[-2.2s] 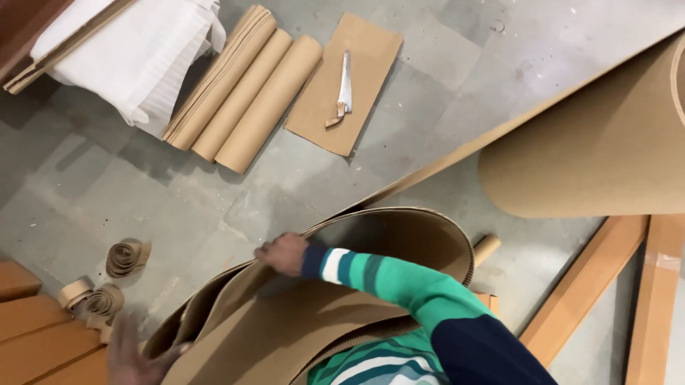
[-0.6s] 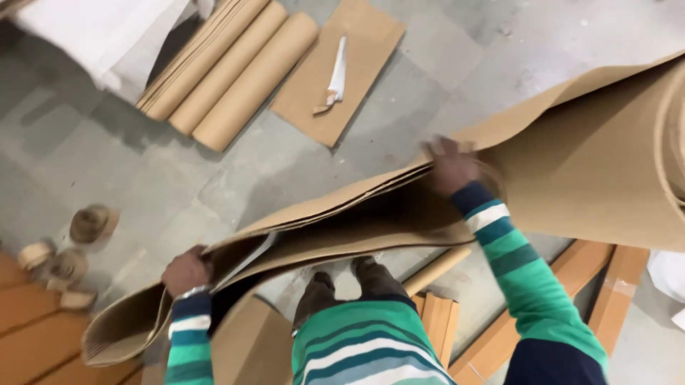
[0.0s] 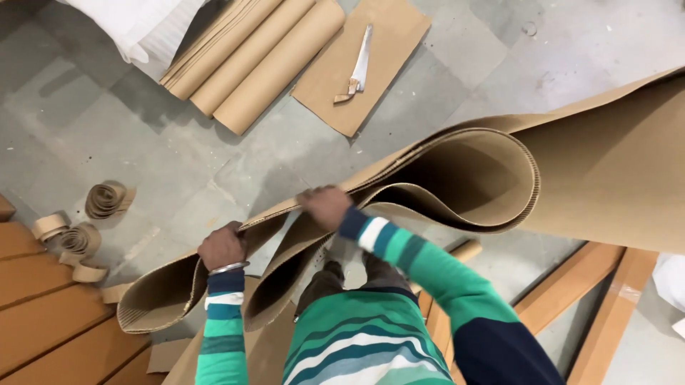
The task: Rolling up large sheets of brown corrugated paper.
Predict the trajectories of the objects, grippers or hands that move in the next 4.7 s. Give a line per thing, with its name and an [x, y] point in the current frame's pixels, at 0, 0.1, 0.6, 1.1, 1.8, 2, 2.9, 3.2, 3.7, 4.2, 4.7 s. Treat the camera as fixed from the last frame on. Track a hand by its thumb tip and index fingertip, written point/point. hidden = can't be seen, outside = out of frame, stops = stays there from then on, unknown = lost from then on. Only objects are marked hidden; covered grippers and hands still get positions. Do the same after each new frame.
folded brown corrugated paper sheet: [342, 203] [335, 209] [341, 206] [348, 213] [236, 241] [228, 241] [278, 244] [303, 224] [306, 207] [272, 239] [312, 223]
left hand: [238, 234]/[240, 226] [235, 234]/[237, 227] [227, 230]/[226, 221] [192, 269]/[192, 260] [239, 278]/[229, 247] [239, 274]/[233, 253] [236, 260]/[234, 245] [234, 260]/[232, 246] [233, 266]/[232, 253] [233, 269]/[232, 257] [228, 266]/[226, 254]
right hand: [307, 208]/[300, 199] [328, 199]/[328, 192] [441, 161]/[441, 153] [427, 164]/[428, 157] [243, 271]/[248, 269] [242, 269]/[244, 266] [419, 165]/[420, 159] [472, 141]/[476, 136] [390, 192]/[371, 153] [298, 229]/[292, 220] [455, 152]/[461, 145]

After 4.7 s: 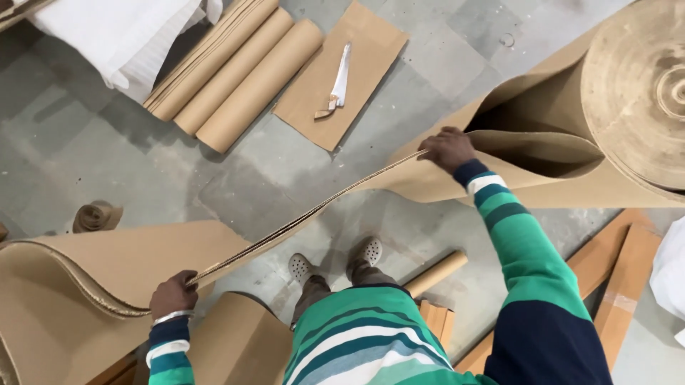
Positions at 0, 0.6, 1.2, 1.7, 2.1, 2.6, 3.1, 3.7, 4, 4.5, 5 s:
folded brown corrugated paper sheet: [278, 235] [275, 236] [201, 267] [263, 259] [289, 253] [300, 243] [308, 234] [314, 235] [315, 243] [314, 237] [326, 229]
left hand: [195, 284]/[194, 272] [160, 346]/[154, 326] [262, 258]/[260, 250] [258, 255]/[255, 249] [273, 254]/[259, 235] [396, 163]/[401, 138] [426, 144]/[417, 142] [422, 135]/[415, 137] [420, 132]/[413, 134] [419, 130]/[410, 133] [424, 147]/[413, 139]
right hand: [414, 160]/[420, 153] [360, 183]/[364, 174] [278, 248]/[276, 243] [374, 183]/[377, 175] [408, 158]/[412, 152] [412, 157]/[414, 149] [425, 146]/[425, 142] [436, 135]/[438, 133] [431, 141]/[433, 136] [431, 143]/[434, 136] [424, 146]/[429, 141]

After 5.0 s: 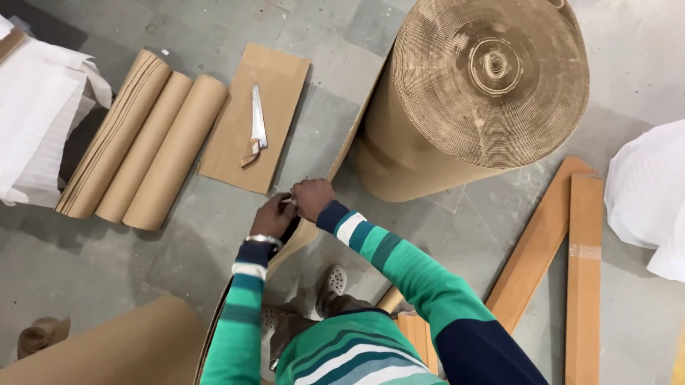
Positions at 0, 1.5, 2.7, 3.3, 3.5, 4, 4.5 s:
folded brown corrugated paper sheet: [198, 332] [218, 304] [282, 218] [278, 204] [283, 209] [245, 260] [163, 333]
large roll of brown corrugated paper: [471, 91] [471, 91] [471, 103] [545, 163] [551, 140] [494, 147] [494, 147]
left hand: [295, 206]/[287, 197] [281, 211]/[280, 196] [238, 229]/[246, 216] [244, 220]/[254, 212] [247, 218]/[256, 208] [253, 209]/[250, 203] [136, 281]/[136, 268]
right hand: [298, 203]/[302, 196] [277, 208]/[279, 201] [506, 160]/[543, 172] [550, 134]/[582, 117] [461, 149]/[482, 128] [245, 211]/[228, 185] [157, 266]/[152, 262]

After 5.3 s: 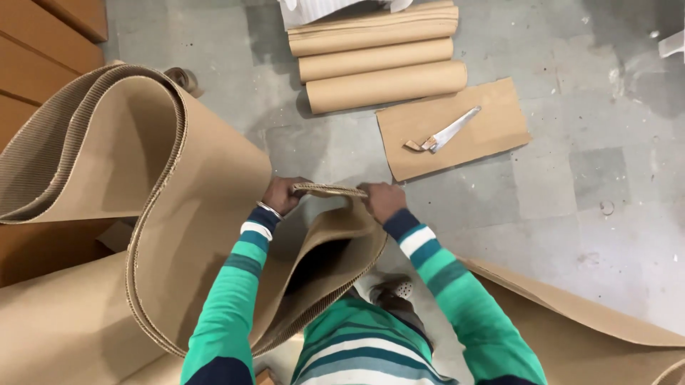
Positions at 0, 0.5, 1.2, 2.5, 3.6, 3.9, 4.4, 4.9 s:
folded brown corrugated paper sheet: [203, 225] [214, 260] [351, 287] [269, 309] [257, 315] [268, 313] [287, 305] [329, 309]
left hand: [308, 188]/[312, 181] [317, 318]/[301, 257] [415, 329]/[409, 326] [235, 277]/[224, 246] [217, 260]/[211, 246] [232, 255]/[233, 247] [227, 256]/[234, 251] [327, 294]/[344, 251]
right hand: [359, 194]/[358, 187] [399, 174]/[403, 162] [434, 168]/[439, 154] [297, 240]/[285, 232] [247, 256]/[239, 244] [246, 256]/[243, 246] [375, 267]/[384, 259] [369, 285]/[371, 276]

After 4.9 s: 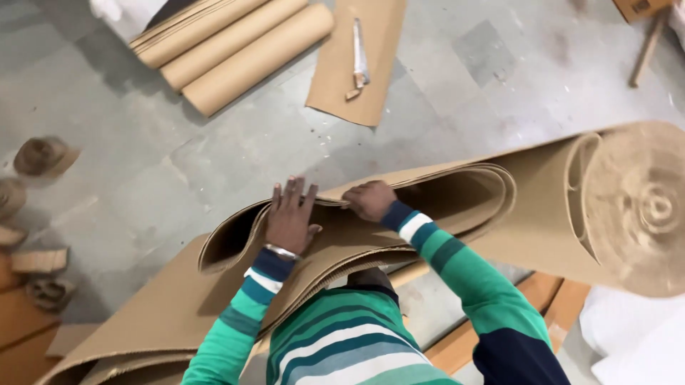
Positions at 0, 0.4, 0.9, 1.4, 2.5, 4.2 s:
folded brown corrugated paper sheet: [326, 241] [343, 233] [301, 251] [264, 241] [216, 277] [284, 203]
left hand: [318, 228]/[310, 184] [281, 218]/[281, 217] [163, 298]/[162, 281] [150, 275]/[153, 255] [214, 247]/[207, 218] [212, 215]/[210, 198]
right hand: [348, 203]/[346, 195] [303, 219]/[297, 213] [198, 280]/[195, 273] [345, 178]/[344, 170] [225, 235]/[224, 231] [356, 155]/[353, 153]

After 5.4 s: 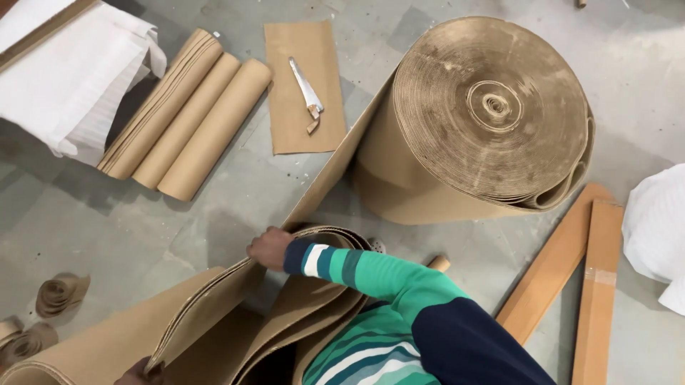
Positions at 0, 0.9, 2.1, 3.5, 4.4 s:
folded brown corrugated paper sheet: [225, 310] [185, 354] [200, 307] [167, 363] outside
left hand: [163, 357]/[161, 343] [236, 263]/[237, 261] [234, 269]/[228, 268] outside outside
right hand: [264, 255]/[261, 252] [252, 260]/[248, 255] [294, 198]/[273, 186] [209, 315]/[198, 314] outside

